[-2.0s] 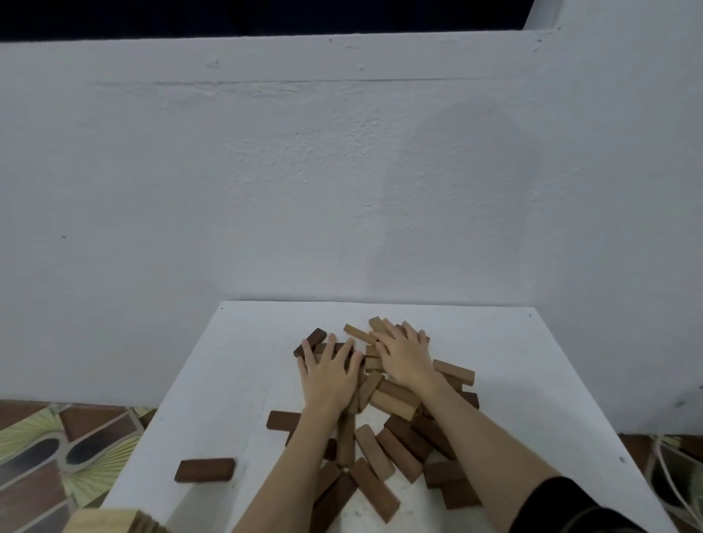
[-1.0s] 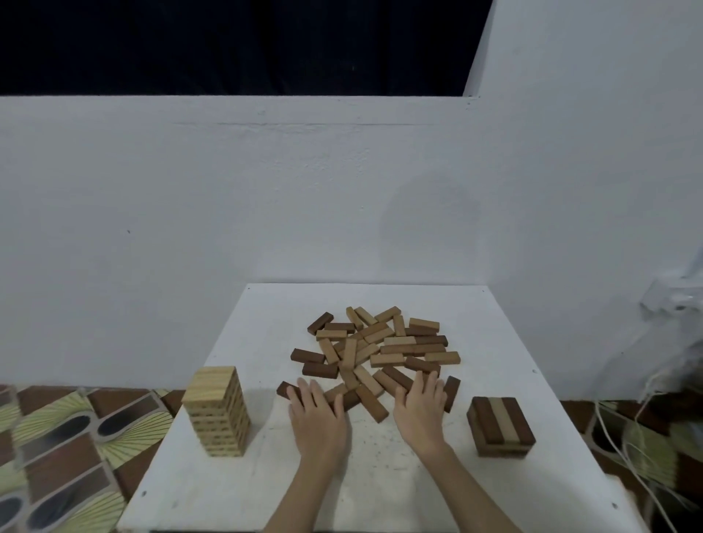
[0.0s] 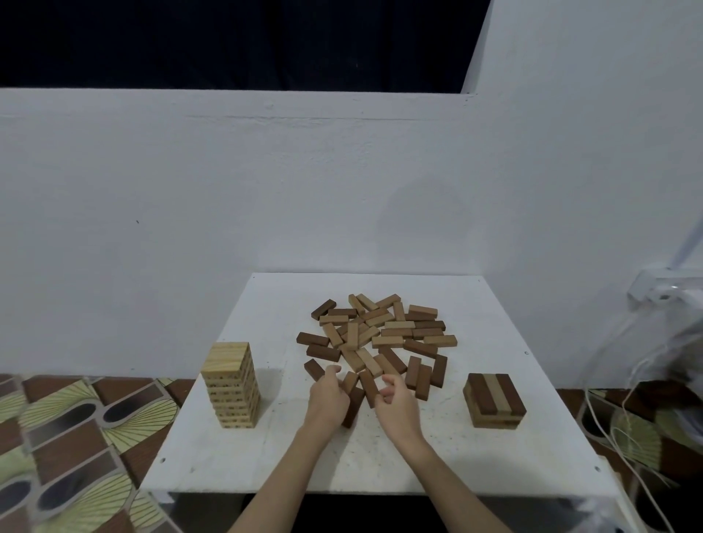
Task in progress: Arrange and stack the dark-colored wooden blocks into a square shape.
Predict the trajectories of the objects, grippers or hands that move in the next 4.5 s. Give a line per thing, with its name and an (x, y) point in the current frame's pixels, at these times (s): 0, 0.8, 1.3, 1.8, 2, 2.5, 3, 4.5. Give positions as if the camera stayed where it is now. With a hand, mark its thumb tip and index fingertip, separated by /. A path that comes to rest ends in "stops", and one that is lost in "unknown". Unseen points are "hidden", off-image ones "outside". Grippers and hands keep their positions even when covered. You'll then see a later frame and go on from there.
pair of brown wooden blocks: (362, 386) (366, 398) (366, 408) (369, 423) (371, 418) (373, 412) (368, 404) (368, 402)
dark brown wooden block: (353, 408) (365, 422) (411, 413) (399, 399) (397, 398) (372, 393) (369, 388) (368, 386)
left hand: (338, 386)/(338, 367) (350, 396)/(378, 379) (349, 410)/(363, 391) (355, 442)/(365, 407) (368, 439)/(365, 385) (368, 432)/(354, 379) (357, 425)/(344, 384) (354, 415)/(343, 385)
right hand: (378, 394)/(380, 375) (350, 435)/(384, 403) (419, 423)/(422, 415) (405, 418)/(412, 389) (406, 424)/(406, 383) (378, 432)/(390, 381) (384, 415)/(392, 374) (385, 404)/(391, 383)

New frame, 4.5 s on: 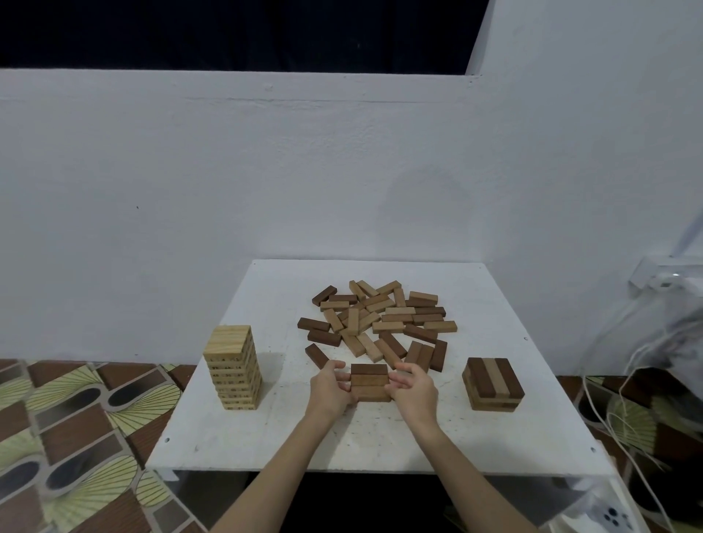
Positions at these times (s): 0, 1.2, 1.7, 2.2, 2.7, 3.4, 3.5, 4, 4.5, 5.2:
pair of brown wooden blocks: (369, 385) (371, 383) (371, 384) (370, 383) (371, 383) (371, 382) (370, 383) (370, 383) (371, 384) (425, 344)
dark brown wooden block: (369, 369) (370, 368) (370, 368) (370, 369) (370, 368) (370, 368) (369, 368) (370, 368) (370, 369) (422, 329)
left hand: (355, 396)/(344, 368) (356, 395)/(346, 363) (357, 396)/(346, 364) (354, 395)/(343, 367) (356, 395)/(345, 365) (354, 395)/(340, 364) (355, 395)/(340, 364) (355, 397)/(342, 367) (355, 397)/(344, 365) (411, 356)/(394, 325)
right hand: (386, 386)/(392, 366) (389, 392)/(393, 365) (391, 391)/(395, 367) (389, 391)/(394, 368) (386, 391)/(394, 368) (387, 390)/(393, 368) (386, 391)/(394, 370) (385, 392)/(394, 371) (387, 392)/(393, 368) (443, 353)/(450, 328)

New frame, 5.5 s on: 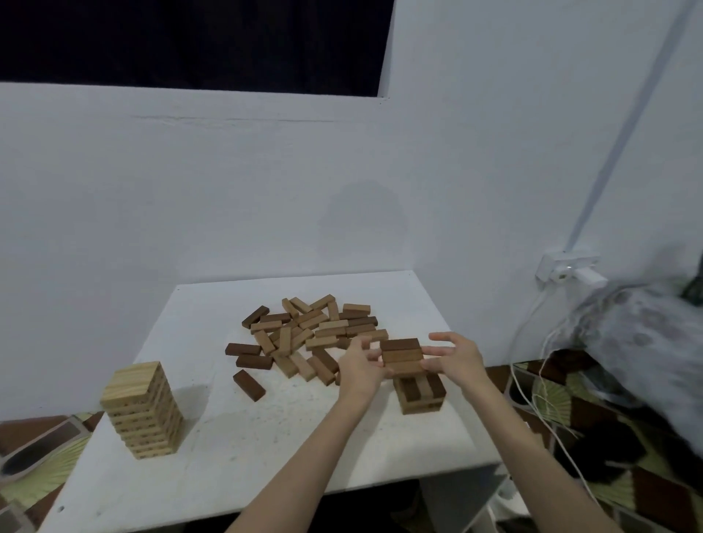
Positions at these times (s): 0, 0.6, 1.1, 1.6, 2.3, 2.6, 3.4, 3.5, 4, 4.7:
pair of brown wooden blocks: (403, 359) (426, 375) stops
dark brown wooden block: (400, 344) (421, 360) stops
left hand: (390, 373)/(373, 346) (416, 386)/(394, 356) (417, 385)/(393, 356) (430, 387)/(401, 335) (424, 405)/(403, 341) (427, 406)/(405, 343) (400, 316)/(386, 335) (394, 322)/(387, 352) (429, 373)/(390, 343) (427, 403)/(402, 336)
right hand: (421, 370)/(427, 342) (445, 384)/(448, 358) (444, 386)/(446, 361) (456, 374)/(444, 338) (442, 411)/(414, 334) (440, 414)/(412, 334) (461, 364)/(451, 313) (460, 361)/(451, 323) (444, 389)/(446, 321) (439, 411)/(417, 326)

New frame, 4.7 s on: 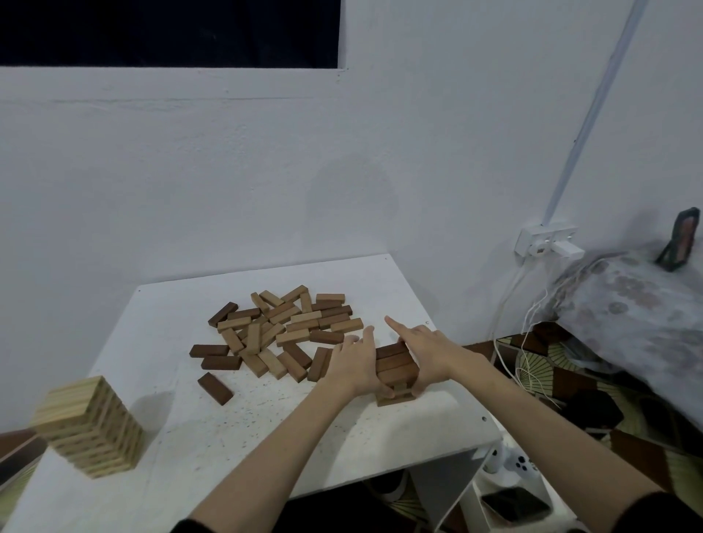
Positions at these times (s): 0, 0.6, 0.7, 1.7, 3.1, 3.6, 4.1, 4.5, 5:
row of three brown wooden blocks: hidden hidden hidden hidden hidden hidden (316, 364) (316, 369) (299, 397)
left hand: (397, 393)/(370, 325) (397, 396)/(372, 327) (404, 394)/(368, 322) (381, 352)/(375, 350) (375, 351)/(398, 357) (308, 338)/(317, 332) (291, 379)/(304, 364) (299, 382)/(307, 367) (282, 413)/(295, 393)
right hand: (410, 400)/(385, 314) (407, 397)/(385, 316) (410, 397)/(393, 313) (426, 342)/(403, 337) (426, 351)/(391, 356) (385, 313)/(377, 303) (335, 378)/(330, 358) (334, 396)/(323, 365) (325, 426)/(310, 385)

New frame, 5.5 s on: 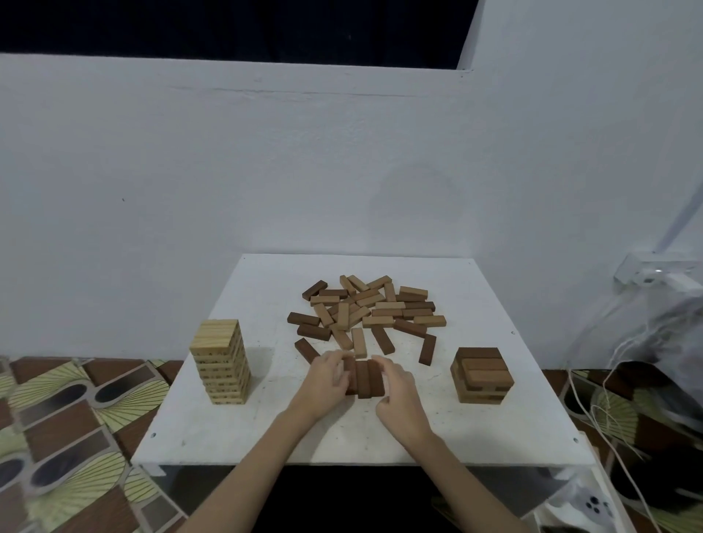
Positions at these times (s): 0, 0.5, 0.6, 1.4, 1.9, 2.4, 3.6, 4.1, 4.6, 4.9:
row of three brown wooden blocks: (364, 378) (363, 376) (363, 376) (364, 377) (363, 376) (363, 376) (363, 375) (365, 372) (419, 348) (469, 350)
left hand: (346, 371)/(352, 352) (367, 406)/(352, 340) (368, 405)/(353, 340) (357, 405)/(355, 346) (363, 402)/(358, 343) (366, 403)/(357, 343) (365, 401)/(356, 343) (370, 394)/(356, 337) (426, 374)/(408, 310) (479, 374)/(451, 310)
right hand: (389, 400)/(371, 354) (368, 403)/(369, 327) (366, 402)/(369, 328) (373, 401)/(368, 331) (370, 404)/(362, 331) (364, 405)/(363, 333) (360, 405)/(360, 332) (366, 398)/(362, 325) (422, 373)/(414, 302) (475, 377)/(461, 305)

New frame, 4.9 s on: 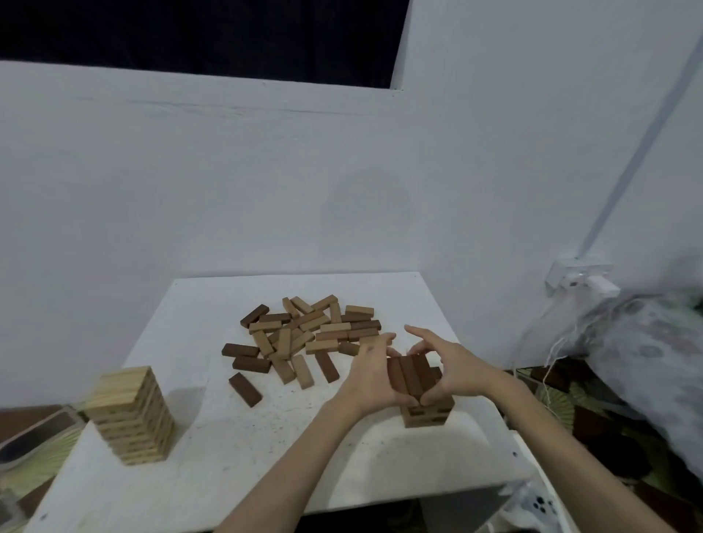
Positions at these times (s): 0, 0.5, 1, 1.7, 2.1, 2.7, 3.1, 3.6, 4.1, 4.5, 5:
row of three brown wooden blocks: (412, 375) (432, 379) (431, 380) (431, 382) (429, 382) (429, 381) (430, 383) (432, 382) stops
left hand: (422, 399)/(394, 332) (441, 402)/(413, 338) (441, 413)/(412, 337) (436, 413)/(410, 341) (433, 413)/(408, 341) (432, 417)/(404, 339) (430, 419)/(404, 340) (394, 354)/(398, 340) (413, 369)/(431, 372) (424, 372)/(426, 367) (430, 378)/(426, 371)
right hand: (418, 403)/(404, 327) (439, 406)/(424, 334) (443, 411)/(427, 331) (443, 412)/(423, 335) (432, 410)/(410, 336) (437, 417)/(417, 333) (443, 415)/(424, 333) (468, 347)/(453, 342) (466, 371)/(442, 359) stops

